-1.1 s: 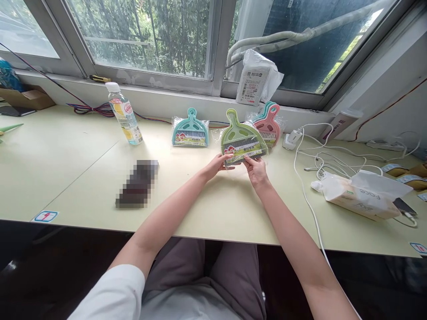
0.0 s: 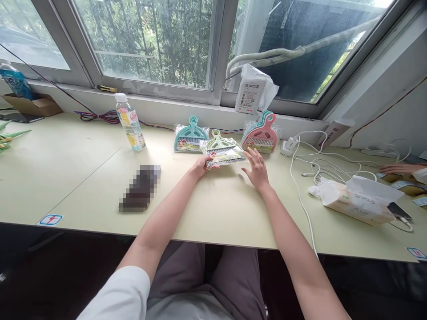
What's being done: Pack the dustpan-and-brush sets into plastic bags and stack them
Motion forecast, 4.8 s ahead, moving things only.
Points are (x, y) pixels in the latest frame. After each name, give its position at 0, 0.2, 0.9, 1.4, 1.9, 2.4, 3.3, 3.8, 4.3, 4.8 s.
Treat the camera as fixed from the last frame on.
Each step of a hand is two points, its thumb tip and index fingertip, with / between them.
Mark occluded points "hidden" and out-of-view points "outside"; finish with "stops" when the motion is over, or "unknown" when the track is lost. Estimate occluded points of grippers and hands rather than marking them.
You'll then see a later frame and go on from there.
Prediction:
green dustpan-and-brush set in plastic bag: (223, 151) (225, 154) (230, 156) (244, 152) (241, 153) (235, 154) (189, 139) (189, 138) stops
left hand: (214, 159)/(216, 155) (217, 161)/(219, 159) (223, 165)/(223, 163) (234, 172)/(232, 149) (223, 159)/(225, 165) (220, 163)/(220, 159) (174, 151)/(173, 141) (194, 156)/(198, 152) (196, 157)/(199, 149) (194, 151)/(197, 145)
right hand: (245, 166)/(244, 153) (244, 164)/(240, 162) (244, 164)/(246, 158) (253, 163)/(259, 154) (250, 166)/(253, 156) (246, 167)/(250, 156) (203, 152)/(205, 142) (209, 144)/(216, 138) unknown

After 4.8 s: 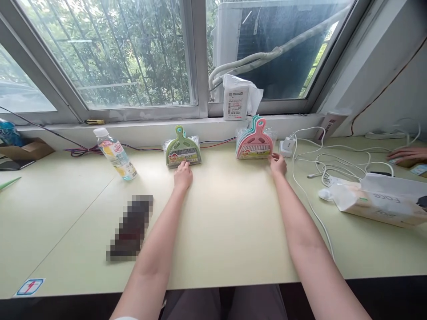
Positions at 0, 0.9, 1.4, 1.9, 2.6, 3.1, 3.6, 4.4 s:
pink dustpan: (255, 143) (252, 147) (254, 150) (215, 161) (209, 171) (208, 173) (209, 171) (219, 172)
pink brush with white bristles: (255, 145) (252, 148) (254, 151) (215, 162) (209, 172) (208, 174) (209, 172) (220, 173)
clear plastic bag: (255, 146) (252, 149) (254, 153) (215, 164) (210, 174) (209, 176) (210, 174) (222, 174)
yellow-green paper label card: (254, 155) (251, 158) (254, 161) (217, 174) (212, 184) (211, 186) (213, 182) (229, 183)
stack of bagged teal dustpan sets: (250, 133) (250, 133) (250, 133) (250, 133) (256, 140) (255, 142) (257, 146) (257, 146)
left hand: (189, 170)/(191, 163) (189, 171)/(192, 169) (190, 170)/(193, 168) (212, 170)/(210, 163) (204, 175)/(202, 166) (203, 174)/(203, 169) (202, 175)/(202, 168) (212, 185)/(216, 177)
right hand: (270, 155)/(274, 153) (267, 157)/(270, 158) (273, 156)/(272, 157) (246, 160)/(240, 164) (256, 158)/(257, 146) (257, 161)/(259, 148) (241, 172)/(237, 163) (228, 181)/(234, 175)

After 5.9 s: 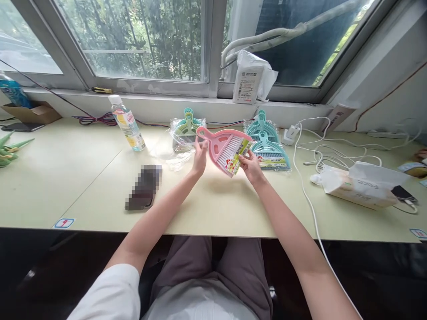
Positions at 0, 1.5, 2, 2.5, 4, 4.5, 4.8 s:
pink dustpan: (225, 149) (215, 169) stops
pink brush with white bristles: (227, 149) (214, 171) stops
yellow-green paper label card: (238, 156) (251, 198) stops
stack of bagged teal dustpan sets: (266, 147) (262, 133) (255, 125) (229, 117) (228, 117) (228, 120) (228, 120)
left hand: (206, 142)/(201, 135) (244, 146)/(239, 139) (246, 133)/(242, 123) unknown
right hand: (240, 156)/(242, 148) (276, 133)/(280, 132) (263, 127)/(266, 124) (239, 126)/(242, 122) (234, 130)/(244, 123) (243, 140)/(247, 135) (230, 157)/(229, 158)

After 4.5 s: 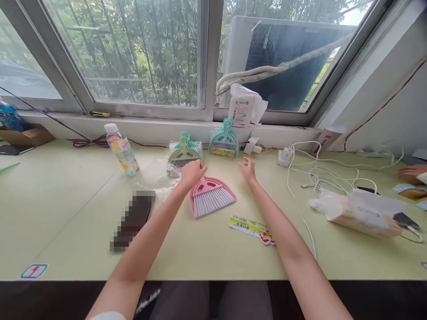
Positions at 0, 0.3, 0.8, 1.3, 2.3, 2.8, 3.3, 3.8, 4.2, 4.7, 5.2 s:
pink dustpan: (210, 194) (215, 196) (230, 203) (233, 200) (230, 198) (229, 198) (222, 197) (221, 198) (220, 198) (224, 198) (229, 196)
pink brush with white bristles: (210, 196) (215, 197) (228, 203) (231, 200) (227, 200) (246, 194) (252, 194) (258, 194) (256, 194) (258, 195) (260, 177)
left hand: (205, 168)/(201, 170) (205, 183)/(202, 185) (218, 187)/(217, 190) (220, 183)/(221, 187) (216, 183)/(223, 183) (218, 182)/(224, 183) (206, 182)/(209, 185) (205, 179)/(207, 184) (210, 180)/(207, 184) (210, 184)/(210, 182) (213, 186)/(213, 187)
right hand: (240, 163)/(243, 157) (228, 182)/(227, 183) (224, 191)/(228, 193) (227, 187)/(229, 188) (226, 186)/(228, 189) (235, 180)/(236, 183) unknown

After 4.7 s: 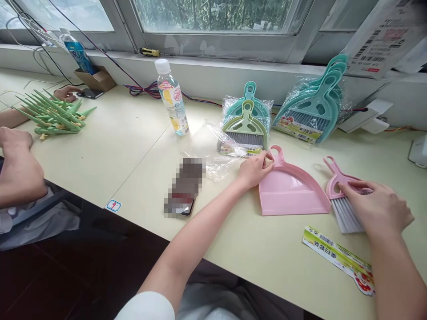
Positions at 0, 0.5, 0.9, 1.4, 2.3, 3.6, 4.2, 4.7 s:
pink dustpan: (291, 189) (298, 187) (315, 194) (310, 191) (309, 184) stops
pink brush with white bristles: (343, 196) (376, 177) (307, 188) (309, 192) (308, 186) stops
black smartphone: (184, 187) (184, 187) (184, 187) (184, 187) (184, 187) (187, 189) (187, 176) (187, 174)
left hand: (274, 164)/(273, 161) (276, 168)/(275, 169) (276, 179)/(290, 180) (269, 170)/(287, 159) (273, 173)/(288, 173) (197, 190)/(173, 166) (202, 171)/(183, 155) (200, 171)/(188, 154)
right hand: (341, 185)/(350, 188) (388, 174)/(397, 168) (312, 176)/(314, 174) (297, 179)/(296, 179) (295, 177)/(292, 177) (294, 179)/(292, 174) (295, 178)/(293, 172) (305, 172)/(299, 166)

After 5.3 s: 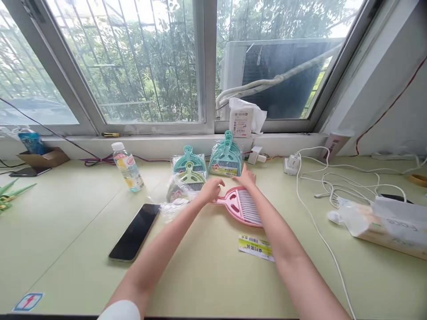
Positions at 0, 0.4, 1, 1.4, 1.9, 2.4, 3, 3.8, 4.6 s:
pink dustpan: (243, 206) (243, 206) (243, 206) (243, 206) (245, 209) (215, 189) (212, 188) (215, 193) (216, 194)
pink brush with white bristles: (243, 206) (243, 206) (243, 206) (243, 206) (245, 210) (216, 190) (213, 189) (215, 194) (217, 195)
yellow-green paper label card: (258, 248) (258, 248) (258, 248) (258, 248) (258, 248) (258, 248) (246, 231) (250, 222) (242, 230)
left hand: (217, 186)/(224, 187) (228, 173)/(226, 166) (226, 173)/(227, 168) (225, 175)/(225, 172) (237, 207)/(233, 205) (213, 193)/(200, 177) (210, 193)/(203, 181) (211, 194)/(207, 184) (211, 194)/(207, 186)
right hand: (234, 176)/(245, 164) (238, 166)/(243, 161) (239, 163)/(245, 162) (246, 175)/(246, 171) (251, 196)/(253, 193) (247, 192)/(249, 184) (231, 219)/(230, 216) (235, 214)/(235, 211) (238, 211)/(238, 210)

